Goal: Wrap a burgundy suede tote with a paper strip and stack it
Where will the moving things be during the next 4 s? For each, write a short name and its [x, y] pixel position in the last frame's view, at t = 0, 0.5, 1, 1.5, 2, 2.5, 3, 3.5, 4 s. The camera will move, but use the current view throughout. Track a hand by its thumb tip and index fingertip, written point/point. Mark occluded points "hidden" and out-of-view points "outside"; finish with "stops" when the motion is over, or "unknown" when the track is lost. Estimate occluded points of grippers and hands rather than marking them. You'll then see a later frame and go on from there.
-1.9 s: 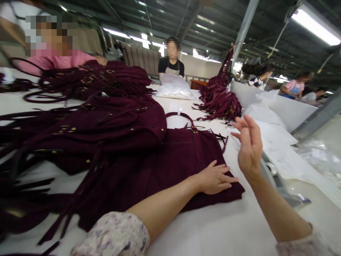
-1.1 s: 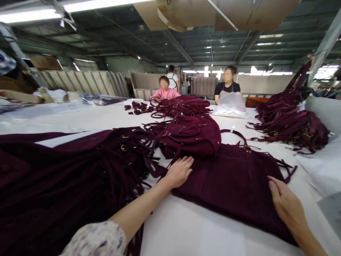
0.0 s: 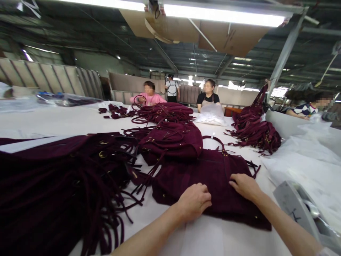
burgundy suede tote: [210, 183] [207, 179] [204, 176] [206, 188] [213, 186] [216, 184] [215, 186] [215, 185] [223, 203]
white paper strip: [205, 238] [208, 144] [213, 136] [211, 157] [210, 171] [208, 202] [209, 209] [206, 200] [218, 201]
right hand: [229, 179]/[228, 179] [208, 147]/[211, 146] [213, 136]/[214, 136] [211, 166]/[208, 164] [221, 198]/[208, 187] [212, 203]/[205, 191] [238, 242]/[211, 224] [223, 223]/[215, 223] [231, 240]/[230, 241]

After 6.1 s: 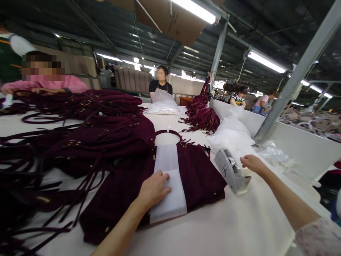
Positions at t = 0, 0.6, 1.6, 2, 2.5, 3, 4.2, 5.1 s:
burgundy suede tote: [157, 185] [161, 181] [168, 185] [167, 188] [168, 189] [169, 188] [169, 188] [168, 186]
white paper strip: [169, 181] [169, 180] [170, 183] [170, 187] [172, 188] [172, 188] [173, 185] [170, 185]
piece of clear tape: hidden [245, 169] [229, 211] [176, 174] [176, 173] [178, 174] [178, 171] hidden
left hand: [168, 187]/[169, 180] [171, 186]/[170, 180] [173, 193]/[174, 180] [172, 195]/[173, 183] [173, 195]/[178, 183] [173, 194]/[178, 184] [176, 193]/[179, 187] [174, 194]/[177, 185]
right hand: [240, 158]/[240, 164] [247, 167]/[249, 172] [230, 209]/[230, 215] [177, 171]/[178, 171] [176, 171]/[178, 171] [178, 166]/[180, 167] [179, 161]/[182, 156] [180, 158]/[178, 154]

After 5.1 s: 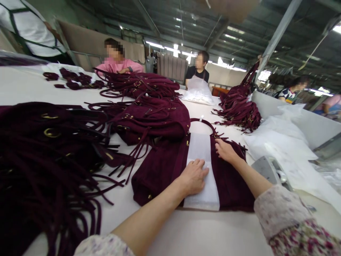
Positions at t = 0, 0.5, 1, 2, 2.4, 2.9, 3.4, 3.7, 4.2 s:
burgundy suede tote: [198, 171] [199, 168] [189, 163] [200, 172] [200, 175] stops
white paper strip: [201, 171] [201, 170] [198, 165] [201, 173] [202, 178] stops
piece of clear tape: hidden hidden [293, 180] [196, 172] [191, 158] [192, 160] [189, 163] [189, 163] [191, 159]
left hand: [204, 181]/[208, 173] [193, 176]/[194, 175] [194, 173]/[193, 171] [193, 184]/[192, 181] stops
right hand: [214, 147]/[211, 142] [204, 174]/[200, 164] [291, 172]/[295, 183] [201, 171]/[203, 173] [191, 157]/[192, 159] [193, 159]/[194, 160] [190, 157]/[191, 160] [190, 155]/[191, 158] [195, 150]/[196, 149]

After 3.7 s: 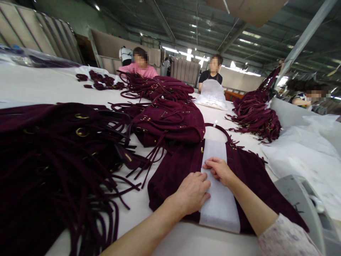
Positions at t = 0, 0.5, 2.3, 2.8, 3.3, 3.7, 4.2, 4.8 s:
burgundy suede tote: [216, 185] [217, 184] [213, 171] [213, 171] [213, 171] [236, 197] [236, 199] [235, 193]
white paper strip: [218, 186] [217, 186] [214, 170] [214, 170] [214, 170] [236, 197] [237, 198] [235, 193]
burgundy suede tote with gold hardware: [169, 123] [169, 123] hidden [163, 119] [166, 121] stops
right hand: [206, 161]/[206, 164] [210, 156]/[211, 154] unknown

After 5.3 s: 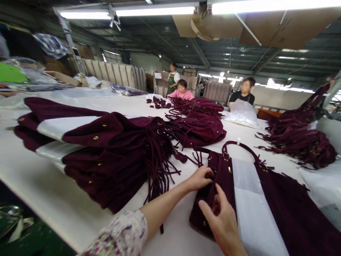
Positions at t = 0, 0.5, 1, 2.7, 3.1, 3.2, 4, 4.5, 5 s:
burgundy suede tote: [256, 206] [255, 209] [259, 212] [234, 189] [229, 181] [230, 181] [229, 173] [225, 179] [224, 184]
white paper strip: [256, 205] [256, 209] [261, 212] [231, 193] [231, 178] [231, 179] [230, 174] [228, 178] [228, 181]
left hand: [212, 184]/[214, 180] [221, 161]/[221, 164] [222, 156]/[218, 159] [311, 206]/[303, 194] [310, 233]/[320, 225] [305, 223]/[315, 221] [302, 237]/[326, 245] outside/[323, 255] outside
right hand: [206, 202]/[216, 185] [206, 225]/[194, 197] [210, 228]/[195, 204] unknown

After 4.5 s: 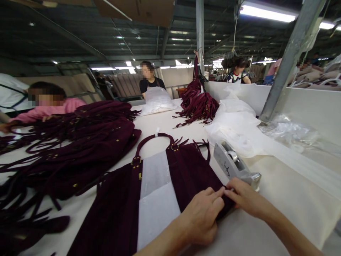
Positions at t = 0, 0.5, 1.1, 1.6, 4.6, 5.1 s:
burgundy suede tote: [155, 199] [154, 205] [156, 207] [164, 208] outside outside
white paper strip: [157, 196] [158, 197] [158, 203] [166, 198] [118, 252] outside
left hand: [216, 227]/[221, 216] [225, 227]/[225, 216] [227, 226]/[224, 221] [230, 225]/[231, 220] outside unknown
right hand: [227, 191]/[229, 196] [228, 193]/[231, 197] [184, 160]/[185, 146] [197, 161]/[202, 158] unknown

